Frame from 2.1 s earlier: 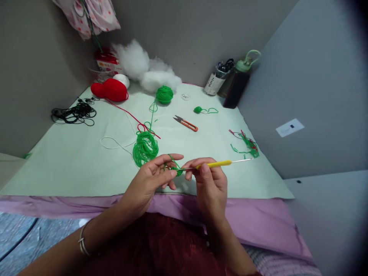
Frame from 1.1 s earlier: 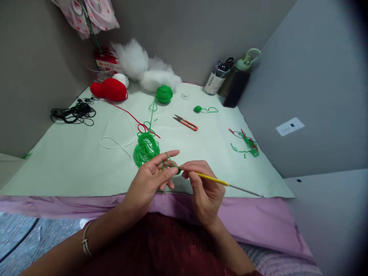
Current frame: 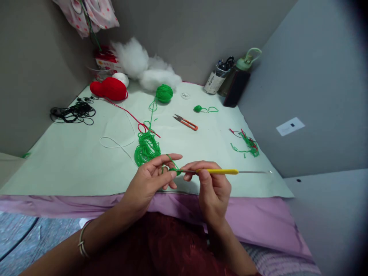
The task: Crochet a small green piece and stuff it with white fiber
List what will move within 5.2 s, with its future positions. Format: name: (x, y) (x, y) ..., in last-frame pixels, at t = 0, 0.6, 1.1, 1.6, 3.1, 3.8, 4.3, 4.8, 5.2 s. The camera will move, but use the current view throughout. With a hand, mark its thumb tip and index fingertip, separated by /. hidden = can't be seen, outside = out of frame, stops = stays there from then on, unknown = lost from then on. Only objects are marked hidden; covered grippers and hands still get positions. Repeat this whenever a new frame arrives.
yellow-handled crochet hook: (220, 172) (227, 184) (222, 190) (226, 182) (213, 168) (222, 186) (222, 192) (189, 210) (220, 174)
right hand: (201, 169)/(189, 169) (203, 176)/(194, 173) (196, 180)/(186, 177) (201, 174)/(190, 172) (195, 165)/(189, 165) (196, 177)/(188, 175) (192, 180)/(183, 178) (179, 183)/(173, 175) (201, 168)/(193, 170)

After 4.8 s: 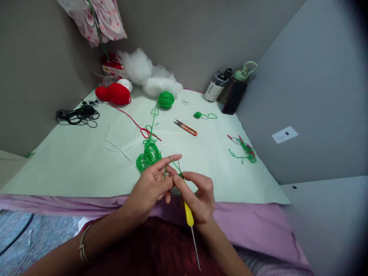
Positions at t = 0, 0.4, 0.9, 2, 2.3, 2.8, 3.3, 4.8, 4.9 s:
yellow-handled crochet hook: (188, 212) (218, 178) (218, 168) (216, 172) (214, 166) (222, 179) (219, 201) (217, 174) (212, 177)
left hand: (183, 176)/(182, 156) (187, 175)/(188, 162) (191, 176)/(194, 164) (182, 166)/(182, 152) (183, 171)/(186, 157) (181, 173)/(183, 158) (183, 174)/(182, 157) (179, 167)/(181, 156) (180, 168)/(182, 156)
right hand: (179, 185)/(174, 178) (201, 172)/(193, 174) (211, 167)/(203, 171) (196, 167)/(190, 167) (200, 164)/(193, 166) (199, 175)/(190, 173) (193, 185)/(184, 179) (196, 170)/(190, 169) (193, 170)/(187, 170)

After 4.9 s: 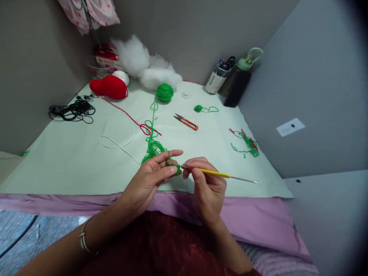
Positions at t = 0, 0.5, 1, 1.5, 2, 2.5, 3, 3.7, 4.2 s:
yellow-handled crochet hook: (214, 173) (215, 164) (217, 164) (220, 192) (214, 174) (218, 169) (216, 163) (223, 169) (222, 172)
left hand: (180, 164)/(182, 151) (180, 170)/(186, 159) (182, 171)/(184, 156) (180, 171)/(182, 154) (184, 167)/(184, 153) (180, 164)/(181, 154) (179, 167)/(182, 157) (180, 167)/(180, 163) (180, 167)/(179, 164)
right hand: (194, 167)/(188, 167) (205, 162)/(198, 166) (204, 162)/(196, 165) (191, 179)/(184, 172) (194, 167)/(186, 166) (198, 164)/(190, 165) (203, 161)/(193, 164) (206, 165)/(196, 164) (201, 166)/(193, 168)

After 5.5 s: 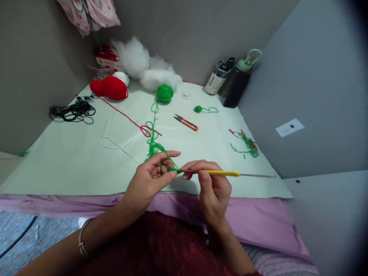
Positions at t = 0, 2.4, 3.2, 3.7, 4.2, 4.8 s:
yellow-handled crochet hook: (221, 173) (210, 123) (180, 132) (206, 172) (214, 166) (227, 161)
small green crochet piece: (176, 171) (167, 124) (106, 128) (165, 161) (181, 163) (177, 164)
loose pile of green yarn: (155, 150) (161, 159) (163, 141) (166, 136) stops
left hand: (179, 172)/(179, 154) (172, 109)/(166, 118) (97, 110)/(105, 109) (171, 146)/(169, 151) (184, 160)/(186, 144) (180, 161)/(182, 150)
right hand: (199, 170)/(188, 169) (275, 176)/(224, 193) outside (182, 166)/(170, 158) (190, 160)/(184, 156) (206, 157)/(194, 162)

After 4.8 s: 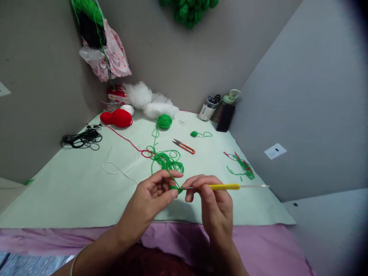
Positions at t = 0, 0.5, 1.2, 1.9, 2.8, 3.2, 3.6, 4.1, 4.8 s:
yellow-handled crochet hook: (220, 187) (220, 197) (219, 184) (226, 201) (217, 185) (226, 200) (213, 230) (217, 201) (219, 187)
right hand: (202, 184)/(192, 189) (194, 190)/(188, 190) (204, 183)/(195, 188) (203, 192)/(194, 192) (200, 183)/(192, 184) (201, 193)/(191, 192) (186, 201)/(177, 195) (192, 190)/(184, 187) (201, 183)/(193, 185)

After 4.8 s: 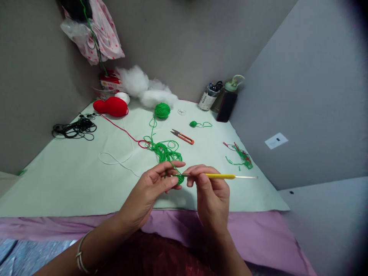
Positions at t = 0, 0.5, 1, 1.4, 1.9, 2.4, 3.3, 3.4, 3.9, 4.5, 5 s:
yellow-handled crochet hook: (217, 176) (203, 217) (217, 187) (220, 181) (219, 177) (225, 201) (217, 181) (215, 175) (226, 197) (202, 215) (215, 185)
left hand: (181, 176)/(185, 165) (181, 178)/(179, 160) (185, 178)/(184, 162) (181, 174)/(183, 162) (180, 178)/(182, 165) (180, 172)/(181, 161) (183, 176)/(184, 164) (181, 176)/(183, 166) (179, 177)/(180, 166) (181, 176)/(180, 159) (181, 180)/(182, 163)
right hand: (198, 173)/(190, 174) (183, 189)/(173, 183) (190, 179)/(181, 177) (199, 176)/(191, 177) (203, 175)/(192, 178) (196, 185)/(186, 179) (195, 175)/(188, 175) (199, 173)/(190, 174) (197, 188)/(188, 186) (183, 190)/(176, 181) (194, 179)/(185, 179)

